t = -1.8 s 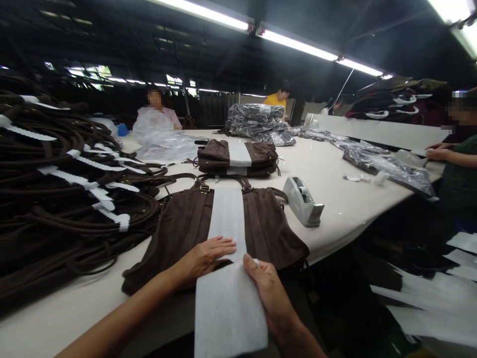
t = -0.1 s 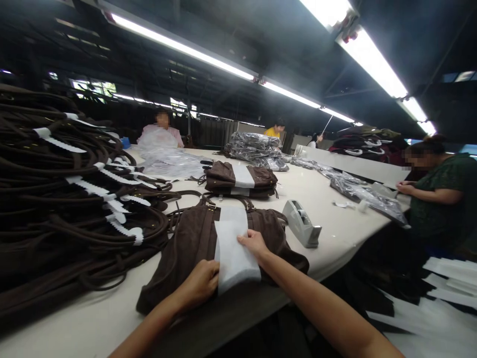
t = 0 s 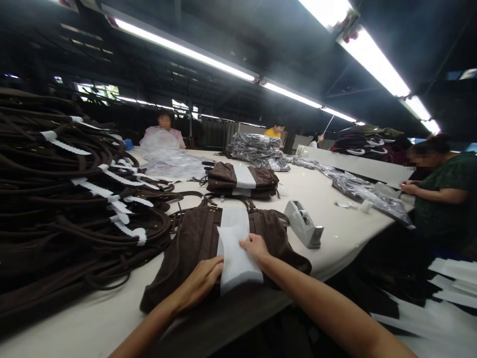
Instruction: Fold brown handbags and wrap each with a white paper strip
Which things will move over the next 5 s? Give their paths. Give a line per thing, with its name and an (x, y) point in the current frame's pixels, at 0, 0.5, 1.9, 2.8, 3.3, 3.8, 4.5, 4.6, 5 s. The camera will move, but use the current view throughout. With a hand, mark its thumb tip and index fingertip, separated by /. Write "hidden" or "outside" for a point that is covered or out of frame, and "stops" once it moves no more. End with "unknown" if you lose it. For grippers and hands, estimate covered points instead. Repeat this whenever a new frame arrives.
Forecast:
brown handbag: (224, 252) (232, 255) (241, 254) (228, 256) (235, 238) stops
white paper strip: (238, 251) (238, 252) (240, 250) (239, 250) (240, 245) (239, 247) (237, 238) stops
left hand: (225, 267)/(224, 281) (226, 252)/(220, 265) (228, 248)/(221, 265) (224, 249)/(224, 260) (232, 243)/(230, 241) (241, 250)/(244, 239) (245, 253)/(246, 238) stops
right hand: (239, 240)/(241, 242) (252, 241)/(250, 246) (257, 272)/(253, 265) (245, 242)/(245, 238) (249, 237)/(248, 231) (249, 240)/(243, 237) (309, 218)/(311, 223) (310, 217)/(311, 221) (324, 215)/(323, 222)

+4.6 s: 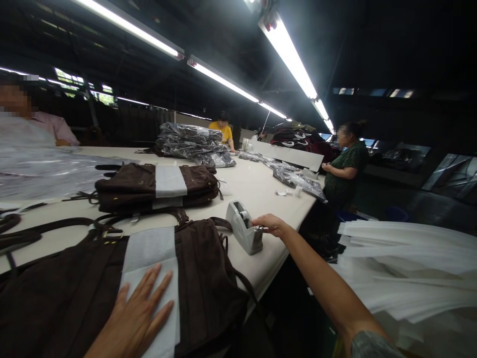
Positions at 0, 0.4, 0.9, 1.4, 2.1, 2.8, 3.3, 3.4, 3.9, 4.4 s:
white paper strip: (151, 283) (153, 283) (150, 288) (149, 304) (147, 307) (145, 309) (150, 297) (153, 289) (153, 295) (150, 301)
piece of clear tape: hidden (259, 228) (262, 245) (174, 257) (167, 265) (165, 278) (168, 270) stops
piece of clear tape: hidden hidden hidden hidden hidden hidden hidden hidden (250, 222) (261, 247)
left hand: (165, 304)/(170, 275) (165, 304)/(171, 276) (165, 302)/(171, 275) (170, 306)/(170, 277) (167, 306)/(169, 277) (162, 315)/(172, 291) (165, 308)/(172, 290) stops
right hand: (250, 222)/(252, 226) (261, 221)/(262, 227) (264, 244)/(266, 254) (168, 249)/(173, 253) (164, 260)/(165, 256) (157, 285)/(174, 281) (252, 215)/(256, 220) (254, 219)/(259, 225) (252, 220)/(255, 223) (261, 243)/(263, 252)

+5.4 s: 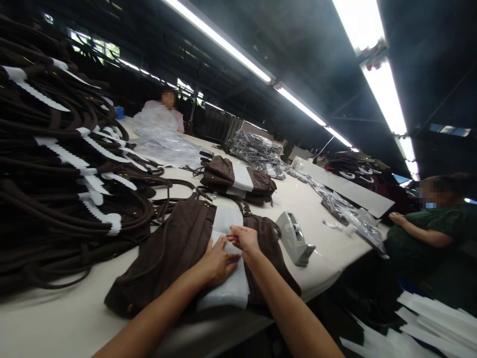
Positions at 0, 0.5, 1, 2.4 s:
left hand: (236, 267)/(241, 259) (231, 266)/(237, 263) (226, 264)/(232, 264) (229, 263)/(225, 260)
right hand: (230, 226)/(231, 229) (225, 229)/(225, 228) (223, 237)/(226, 234) (307, 235)/(308, 238)

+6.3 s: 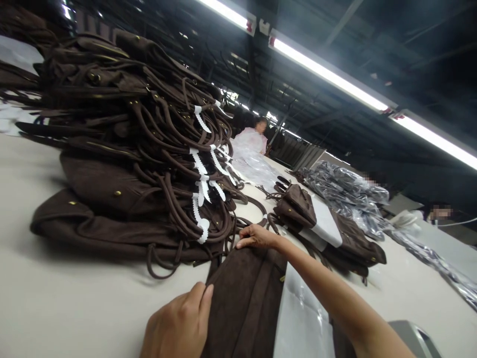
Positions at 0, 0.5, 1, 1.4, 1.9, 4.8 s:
brown handbag: (272, 310) (270, 306) (273, 306) (278, 308) (276, 337) (268, 312)
right hand: (235, 246)/(247, 246) (247, 249)/(252, 251) (241, 240)/(246, 242) (235, 238)/(241, 238) (229, 249)/(238, 243) (251, 248)/(235, 235)

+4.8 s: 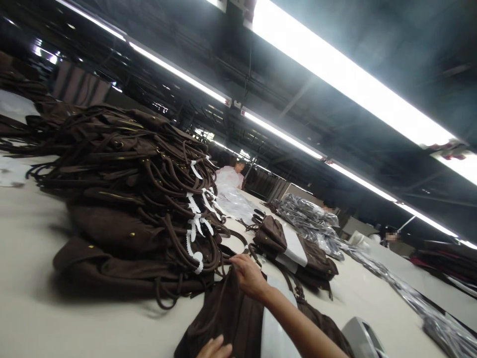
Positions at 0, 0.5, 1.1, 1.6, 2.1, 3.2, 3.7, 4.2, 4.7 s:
brown handbag: (257, 320) (258, 323) (258, 337) (258, 343) (258, 343) (262, 357) stops
right hand: (240, 270)/(227, 261) (225, 269)/(222, 277) (243, 275)/(232, 277) (249, 280)/(234, 285) (234, 276)/(223, 280) (241, 281)/(228, 279) (252, 308)/(225, 299) (246, 296)/(243, 300) (244, 291)/(227, 290)

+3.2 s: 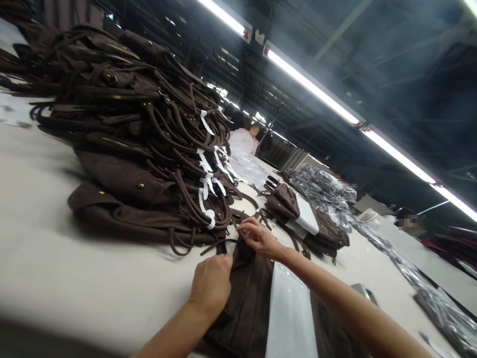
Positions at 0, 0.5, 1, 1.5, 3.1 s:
left hand: (218, 267)/(227, 270) (228, 250)/(221, 268) (217, 265)/(225, 263) (228, 256)/(230, 270) (233, 298)/(231, 298)
right hand: (251, 242)/(238, 238) (260, 266)/(234, 255) (255, 255)/(252, 258) (253, 251)/(237, 248) (245, 244)/(245, 239)

